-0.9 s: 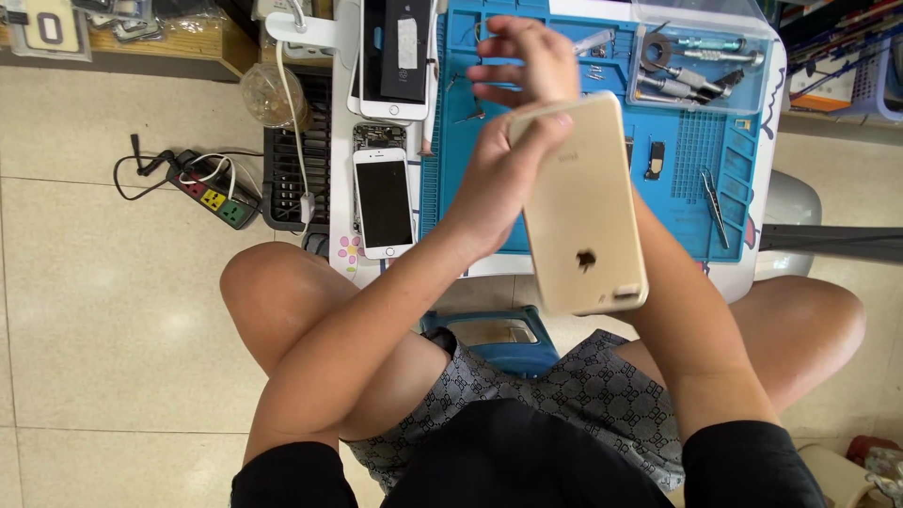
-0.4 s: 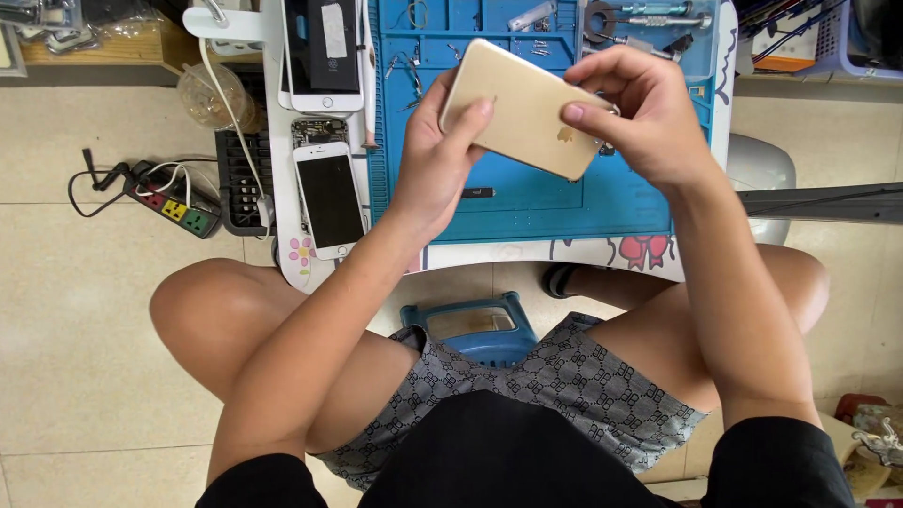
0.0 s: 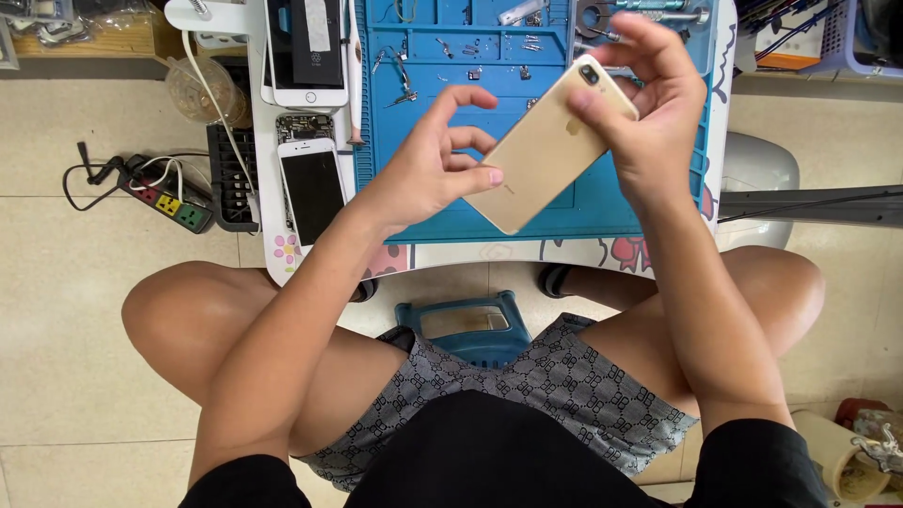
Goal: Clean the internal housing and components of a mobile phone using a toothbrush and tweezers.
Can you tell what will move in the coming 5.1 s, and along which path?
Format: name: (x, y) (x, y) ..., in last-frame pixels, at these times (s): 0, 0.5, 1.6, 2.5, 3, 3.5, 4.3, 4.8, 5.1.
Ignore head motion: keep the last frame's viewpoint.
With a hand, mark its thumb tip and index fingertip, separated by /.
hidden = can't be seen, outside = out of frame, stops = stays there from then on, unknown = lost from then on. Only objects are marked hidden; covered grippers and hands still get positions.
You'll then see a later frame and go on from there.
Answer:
gold iPhone housing: (550, 145) (483, 93) (480, 140) stops
small metal razor blade: hidden hidden hidden hidden hidden hidden (554, 134) (564, 119) (557, 120)
left hand: (491, 179)/(489, 100) (507, 151)/(444, 93) (507, 174)/(525, 95) (507, 163)/(520, 105) (513, 167)/(512, 111) (521, 197)/(503, 143) (523, 196)/(521, 141) (519, 192)/(511, 133) (518, 191)/(514, 132)
right hand: (577, 99)/(615, 28) (534, 133)/(527, 122) (525, 145)/(532, 106) (606, 112)/(615, 93) (690, 36)/(687, 32) outside (567, 137)/(556, 129) (569, 120)/(567, 99) (565, 124)/(572, 113)

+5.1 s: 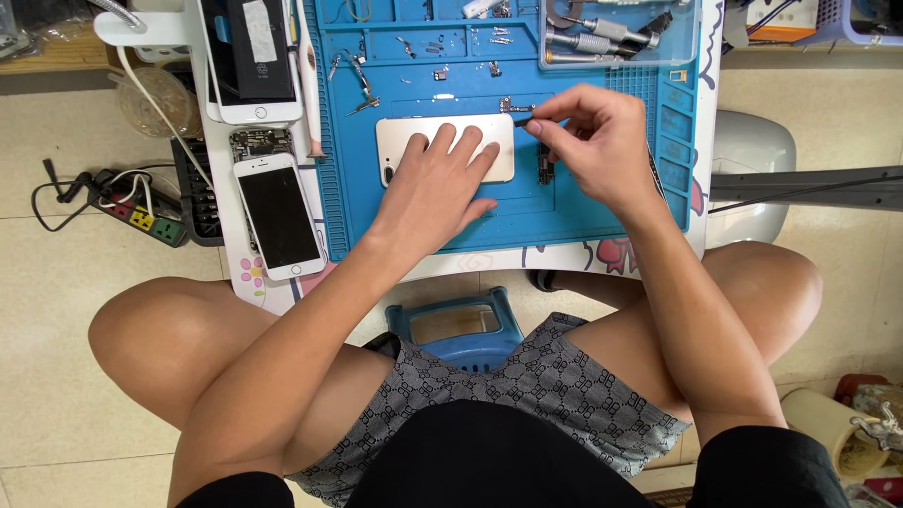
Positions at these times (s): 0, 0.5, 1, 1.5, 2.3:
small metal razor blade: (523, 123) (508, 145) (509, 158) (519, 158) (501, 164)
left hand: (491, 196)/(483, 135) (479, 193)/(477, 149) stops
right hand: (532, 126)/(539, 115) (523, 152)/(516, 140) (514, 165)/(503, 144) (523, 155)/(513, 151) (515, 179)/(501, 171)

